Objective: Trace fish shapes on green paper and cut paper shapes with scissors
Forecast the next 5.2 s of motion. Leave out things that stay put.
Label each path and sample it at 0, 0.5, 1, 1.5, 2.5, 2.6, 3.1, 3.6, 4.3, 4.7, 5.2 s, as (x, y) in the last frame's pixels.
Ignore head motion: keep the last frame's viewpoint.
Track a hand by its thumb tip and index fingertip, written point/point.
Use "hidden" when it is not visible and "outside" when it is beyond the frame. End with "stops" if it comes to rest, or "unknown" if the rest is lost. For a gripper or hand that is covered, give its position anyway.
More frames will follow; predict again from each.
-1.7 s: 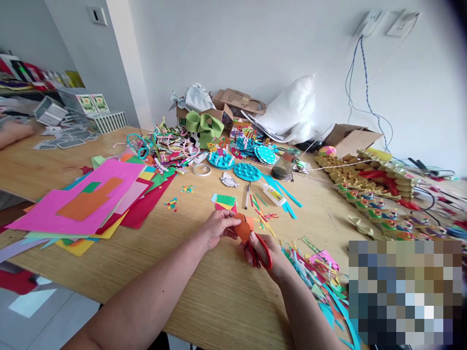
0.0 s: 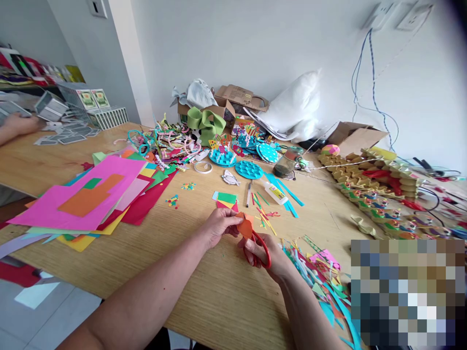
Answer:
right hand: (243, 241)/(245, 251) (241, 242)/(247, 250) (240, 245)/(247, 251) (244, 238)/(241, 249) (243, 240)/(244, 251) (243, 242)/(246, 252) (238, 250)/(244, 252) stops

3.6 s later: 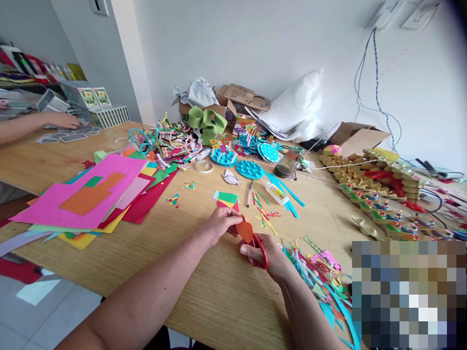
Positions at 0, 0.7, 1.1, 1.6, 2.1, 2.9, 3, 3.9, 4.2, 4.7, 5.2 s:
small orange paper piece: (244, 230) (245, 231) (246, 231) (246, 231) (246, 232) (244, 233) (244, 233) (243, 233) (239, 231) (232, 223) (233, 222)

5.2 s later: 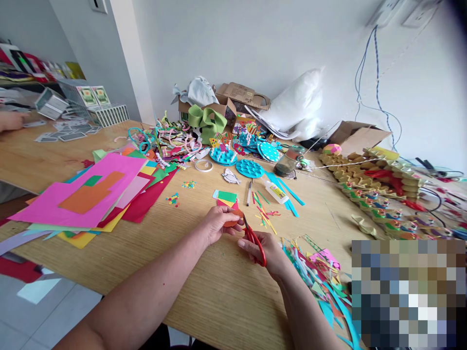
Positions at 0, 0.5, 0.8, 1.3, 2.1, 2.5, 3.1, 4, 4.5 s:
small orange paper piece: (233, 221) (233, 214) (233, 215) (233, 215) (233, 215) (236, 215) (234, 211) stops
left hand: (242, 218)/(240, 215) (242, 220)/(238, 214) (242, 222)/(238, 213) (240, 222)/(238, 213) (242, 222)/(238, 213) (242, 214)/(238, 210) (244, 217)/(235, 206) stops
right hand: (235, 243)/(247, 250) (238, 238)/(247, 253) (240, 235)/(243, 251) (240, 236)/(245, 254) (241, 235)/(244, 253) (246, 231)/(241, 246) (242, 232)/(241, 248) (240, 235)/(239, 249) (239, 236)/(242, 250)

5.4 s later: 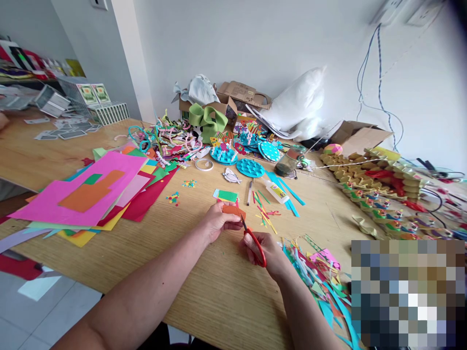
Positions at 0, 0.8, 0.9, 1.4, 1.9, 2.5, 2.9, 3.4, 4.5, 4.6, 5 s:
small orange paper piece: (233, 211) (233, 211) (233, 211) (234, 211) (234, 211) (234, 212) (233, 212) (233, 213) (229, 224) (229, 225) (226, 227)
right hand: (239, 237)/(244, 251) (239, 238)/(246, 254) (239, 238)/(247, 254) (239, 237)/(244, 252) (240, 237)/(242, 251) (241, 236)/(242, 250) (241, 237)/(242, 250) (246, 233)/(242, 251) (244, 241)/(242, 256) (244, 242)/(242, 256) (242, 246)/(248, 261)

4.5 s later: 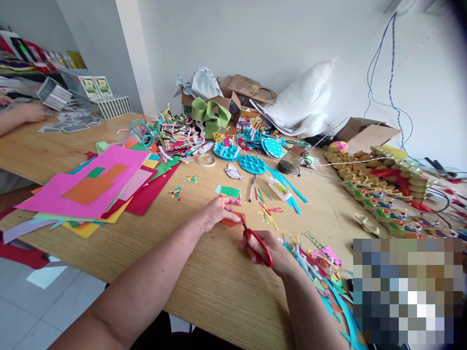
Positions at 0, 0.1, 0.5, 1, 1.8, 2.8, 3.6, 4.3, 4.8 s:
small orange paper piece: (231, 220) (231, 220) (228, 222) (229, 221) (233, 225) (236, 229) stops

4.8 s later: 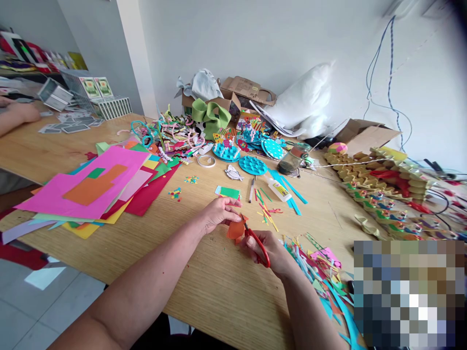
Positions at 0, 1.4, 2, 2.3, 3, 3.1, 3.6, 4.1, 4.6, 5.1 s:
small orange paper piece: (236, 229) (235, 230) (233, 228) (233, 228) (230, 224) (230, 224) (230, 224) (230, 222) (235, 207) (234, 207)
right hand: (243, 240)/(249, 252) (244, 237)/(249, 251) (244, 236)/(247, 250) (243, 237)/(248, 251) (243, 237)/(246, 250) (243, 237)/(246, 251) (242, 240)/(248, 252) (244, 236)/(248, 251) (247, 231)/(242, 245) (245, 232)/(241, 246)

